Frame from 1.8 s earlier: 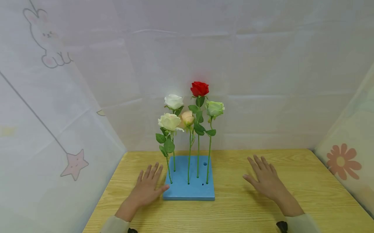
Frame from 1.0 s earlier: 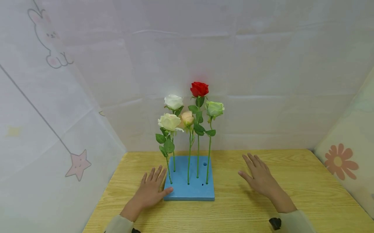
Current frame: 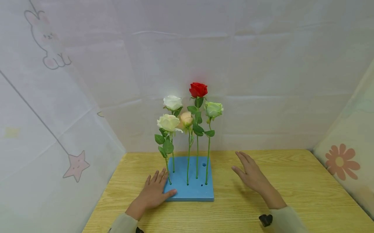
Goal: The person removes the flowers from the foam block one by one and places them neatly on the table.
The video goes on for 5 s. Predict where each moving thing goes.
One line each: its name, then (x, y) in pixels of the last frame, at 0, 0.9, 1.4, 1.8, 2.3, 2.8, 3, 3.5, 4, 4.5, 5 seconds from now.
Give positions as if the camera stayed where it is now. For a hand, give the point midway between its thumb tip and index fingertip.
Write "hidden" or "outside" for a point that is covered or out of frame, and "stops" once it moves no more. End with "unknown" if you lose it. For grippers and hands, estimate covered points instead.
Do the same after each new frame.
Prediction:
right hand: (230, 159) (224, 155) (221, 154) (218, 152) (213, 151) (208, 151) (207, 151) (205, 152) stops

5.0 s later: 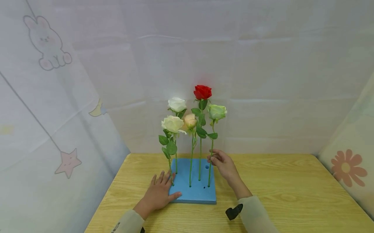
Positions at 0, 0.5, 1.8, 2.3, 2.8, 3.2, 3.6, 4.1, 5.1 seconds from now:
light green rose: (213, 139) (214, 139) (232, 136) (242, 138) (251, 139) (256, 140) (261, 142) (265, 145) (271, 152)
right hand: (206, 154) (206, 156) (220, 151) (230, 154) (238, 154) (242, 155) (248, 157) (254, 160) (263, 166)

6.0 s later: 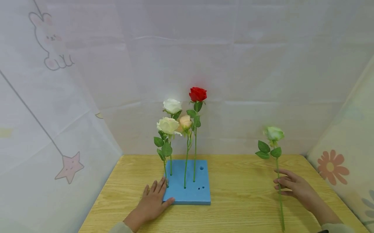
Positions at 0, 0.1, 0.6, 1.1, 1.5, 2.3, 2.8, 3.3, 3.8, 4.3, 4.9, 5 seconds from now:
light green rose: (277, 159) (278, 160) (282, 164) (281, 167) (280, 169) (280, 172) stops
right hand: (271, 174) (273, 175) (279, 180) (280, 183) (279, 184) (282, 188) (283, 189) (283, 188) (269, 179) (253, 173) (241, 168) (238, 168)

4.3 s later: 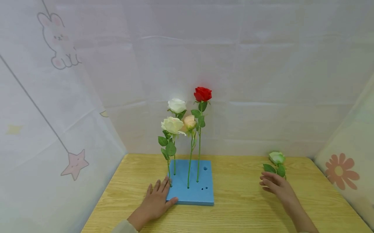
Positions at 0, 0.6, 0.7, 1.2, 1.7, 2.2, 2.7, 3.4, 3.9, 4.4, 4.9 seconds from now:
right hand: (258, 175) (245, 170) (243, 169) (233, 167) (226, 163) (219, 160) (212, 157) (204, 154) (199, 153) (196, 152) (195, 152)

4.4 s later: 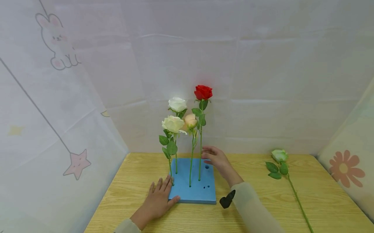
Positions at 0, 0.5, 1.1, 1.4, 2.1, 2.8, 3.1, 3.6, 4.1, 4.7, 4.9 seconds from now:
red rose: (202, 129) (202, 129) (202, 130) (202, 130) (202, 130) (203, 128) (205, 126) (209, 126) (219, 127) (236, 132) (240, 134)
right hand: (197, 151) (196, 150) (194, 151) (193, 150) (193, 152) (194, 149) (195, 148) (199, 149) (209, 153) (225, 159) (230, 162)

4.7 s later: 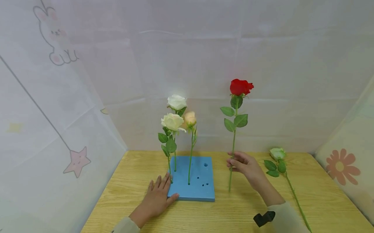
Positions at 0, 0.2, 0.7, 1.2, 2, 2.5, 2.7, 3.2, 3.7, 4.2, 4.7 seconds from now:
red rose: (235, 130) (239, 133) (251, 142) (257, 148) (263, 159) (264, 165) (264, 166) (265, 169) (266, 172) (268, 176) (270, 180)
right hand: (224, 157) (229, 160) (242, 169) (249, 173) (258, 182) (260, 188) (261, 190) (263, 192) (264, 195) (265, 198) (268, 201)

